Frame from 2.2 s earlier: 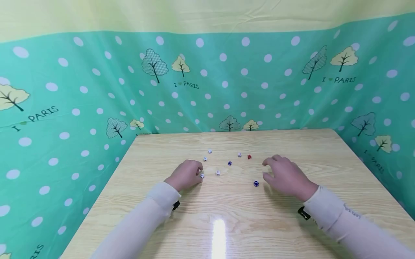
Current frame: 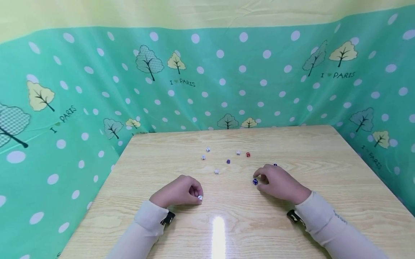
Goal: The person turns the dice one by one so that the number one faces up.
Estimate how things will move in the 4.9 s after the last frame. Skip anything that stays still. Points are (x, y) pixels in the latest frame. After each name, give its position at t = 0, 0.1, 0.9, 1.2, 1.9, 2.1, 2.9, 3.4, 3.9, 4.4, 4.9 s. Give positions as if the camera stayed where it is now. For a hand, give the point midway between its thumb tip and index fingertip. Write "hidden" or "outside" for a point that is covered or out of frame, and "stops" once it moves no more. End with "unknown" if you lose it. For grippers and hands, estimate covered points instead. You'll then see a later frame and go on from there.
white die: (200, 198) (200, 197) (199, 189) (199, 190) stops

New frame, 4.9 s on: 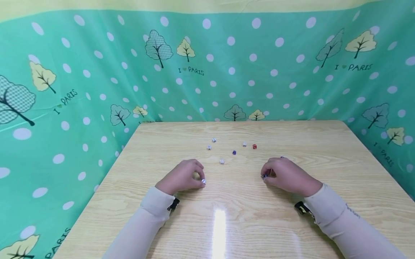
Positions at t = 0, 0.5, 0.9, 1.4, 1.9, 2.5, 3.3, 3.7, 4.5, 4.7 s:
right hand: (262, 180) (263, 181) (265, 181) (264, 180) (263, 181) (265, 179) (265, 179) (265, 179) (277, 163) (279, 161)

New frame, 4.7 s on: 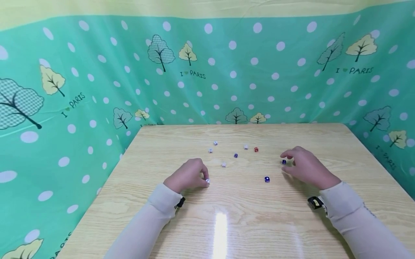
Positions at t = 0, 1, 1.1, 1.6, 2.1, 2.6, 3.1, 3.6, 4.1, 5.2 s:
blue die: (267, 179) (267, 179) (267, 179) (267, 179) (267, 179) (267, 179) (268, 176) (292, 161) (308, 159) (297, 164)
blue die: (284, 162) (283, 166) (282, 167) (279, 170) stops
right hand: (281, 164) (280, 169) (279, 170) (276, 173) (276, 174) (268, 178) (269, 180) (292, 164) (308, 163) (297, 166)

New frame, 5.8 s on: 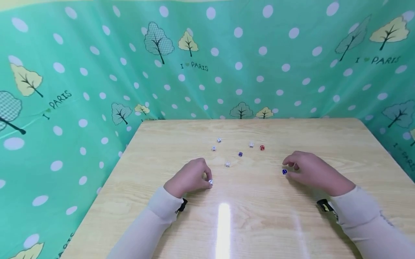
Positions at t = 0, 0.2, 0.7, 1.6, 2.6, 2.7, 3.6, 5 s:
blue die: (285, 171) (285, 171) (284, 171) (279, 174) stops
right hand: (284, 172) (282, 173) (281, 175) (278, 178) (278, 176) (278, 177) (277, 180) (280, 181)

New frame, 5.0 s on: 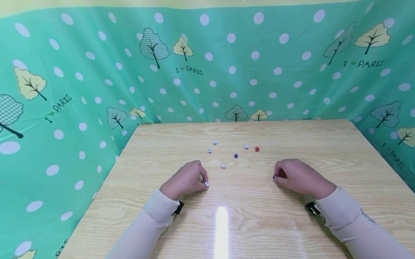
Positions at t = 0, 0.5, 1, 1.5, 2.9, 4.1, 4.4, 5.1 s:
blue die: (275, 177) (274, 176) (273, 176) (273, 176) (288, 170) (306, 164) stops
right hand: (275, 181) (273, 180) (273, 181) (273, 180) (287, 173) (307, 167) (306, 167) (303, 167)

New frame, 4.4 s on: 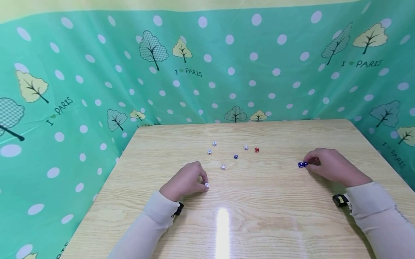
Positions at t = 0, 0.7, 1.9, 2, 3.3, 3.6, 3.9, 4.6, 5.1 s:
red die: (257, 150) (257, 150) (257, 150) (257, 150) (257, 164) (257, 168) (260, 174) (263, 181) (263, 182)
right hand: (306, 167) (303, 167) (258, 152) (256, 152) (255, 167) (256, 172) (258, 179) (261, 186) (260, 187)

